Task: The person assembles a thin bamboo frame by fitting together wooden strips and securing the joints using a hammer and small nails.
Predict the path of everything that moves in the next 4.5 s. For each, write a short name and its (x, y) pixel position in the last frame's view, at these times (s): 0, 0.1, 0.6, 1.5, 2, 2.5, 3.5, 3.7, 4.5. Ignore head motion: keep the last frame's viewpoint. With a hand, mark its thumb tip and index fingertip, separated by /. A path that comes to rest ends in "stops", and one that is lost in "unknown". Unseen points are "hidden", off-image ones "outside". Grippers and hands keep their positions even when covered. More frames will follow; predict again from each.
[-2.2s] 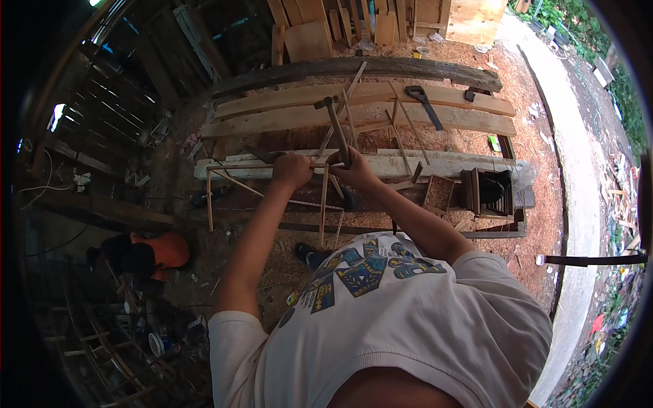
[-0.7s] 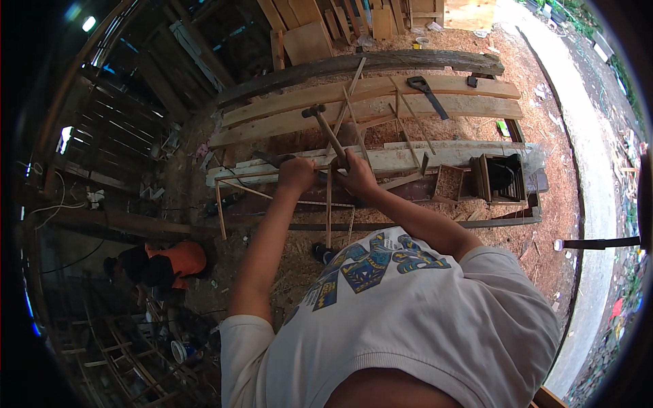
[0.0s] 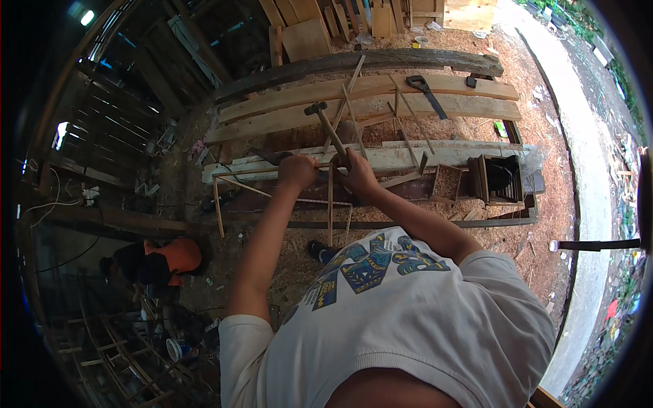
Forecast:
wooden-handled hammer: (330, 131) (330, 130) (331, 129) (340, 127) (357, 163) (353, 163) (351, 156) (350, 148) (353, 167)
right hand: (334, 168)/(338, 158) (334, 168)/(339, 158) (335, 166)/(340, 157) (348, 161)/(355, 154) (381, 175)/(386, 185) (376, 179)/(382, 189) (375, 168)/(382, 185) (373, 167)/(382, 186) (375, 179)/(384, 192)

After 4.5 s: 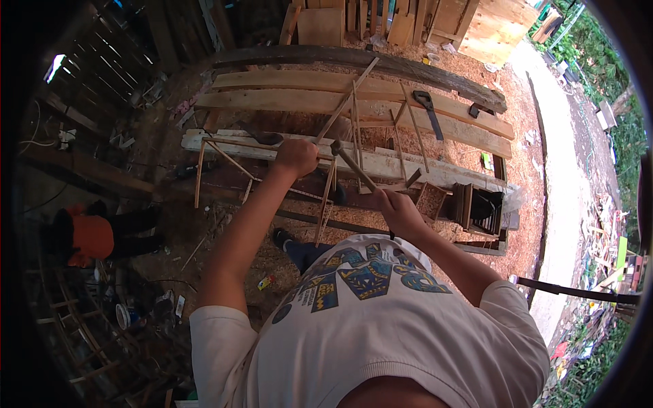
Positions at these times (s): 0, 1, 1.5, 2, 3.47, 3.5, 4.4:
wooden-handled hammer: (356, 169) (352, 159) (334, 180) (342, 177) (346, 178) (347, 175) (354, 160)
right hand: (377, 186)/(380, 200) (374, 181)/(377, 194) (359, 200)/(369, 205) (361, 199)/(373, 202) (360, 199)/(373, 204) (362, 197)/(375, 202) (375, 179)/(375, 193)

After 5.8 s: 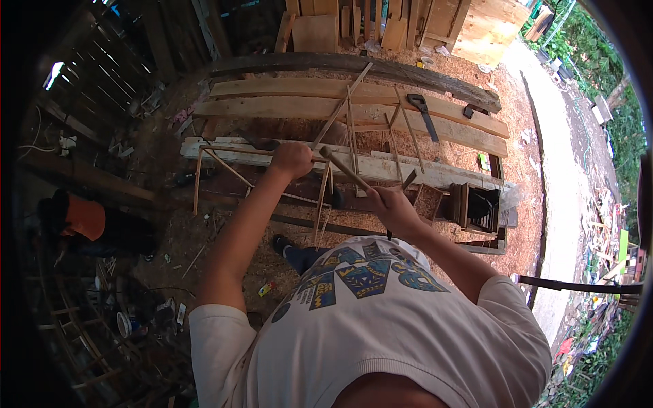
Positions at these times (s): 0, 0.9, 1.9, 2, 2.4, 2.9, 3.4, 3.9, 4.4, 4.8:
wooden-handled hammer: (349, 173) (352, 172) (334, 130) (327, 137) (322, 141) (278, 137) (248, 186) (212, 255) (173, 298) (153, 325)
thin bamboo strip frame: (260, 180) (260, 182) (260, 184) (258, 188) (233, 196) (198, 215) (211, 278) (227, 320) (192, 338) (178, 374)
left hand: (307, 159)/(302, 157) (306, 159)/(303, 158) (306, 161)/(298, 163) (303, 166)/(294, 170) (248, 181)/(236, 193) (163, 233)/(163, 246) (186, 315)/(194, 318) (196, 364)/(218, 371) (191, 370)/(206, 371) (192, 398)/(204, 395)
right hand: (368, 187)/(371, 197) (369, 185)/(371, 194) (330, 163)/(333, 157) (325, 172)/(328, 164) (310, 176)/(315, 170) (270, 170)/(276, 169) (257, 220)/(260, 213) (240, 277)/(243, 269) (188, 305)/(195, 300) (161, 322)/(169, 322)

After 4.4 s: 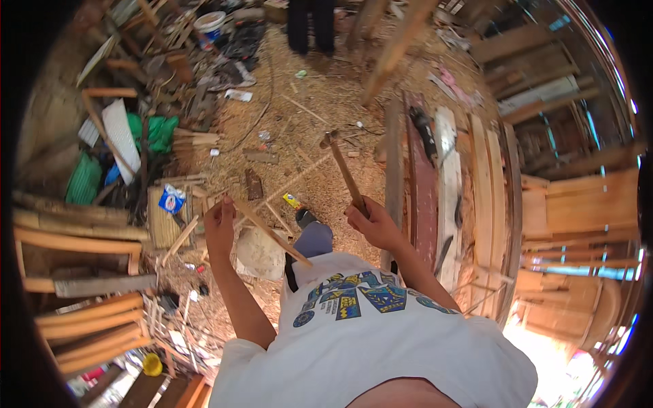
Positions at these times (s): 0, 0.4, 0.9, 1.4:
wooden-handled hammer: (346, 174) (286, 128) (204, 140) (169, 127)
thin bamboo strip frame: (281, 194) (209, 169) (170, 200) (160, 148)
left hand: (226, 194)/(229, 214) (176, 202)/(187, 214) (146, 245)/(160, 246) (131, 188)/(144, 187)
right hand: (347, 206)/(352, 212) (300, 150)/(305, 164) (222, 143)/(233, 154) (184, 125)/(196, 133)

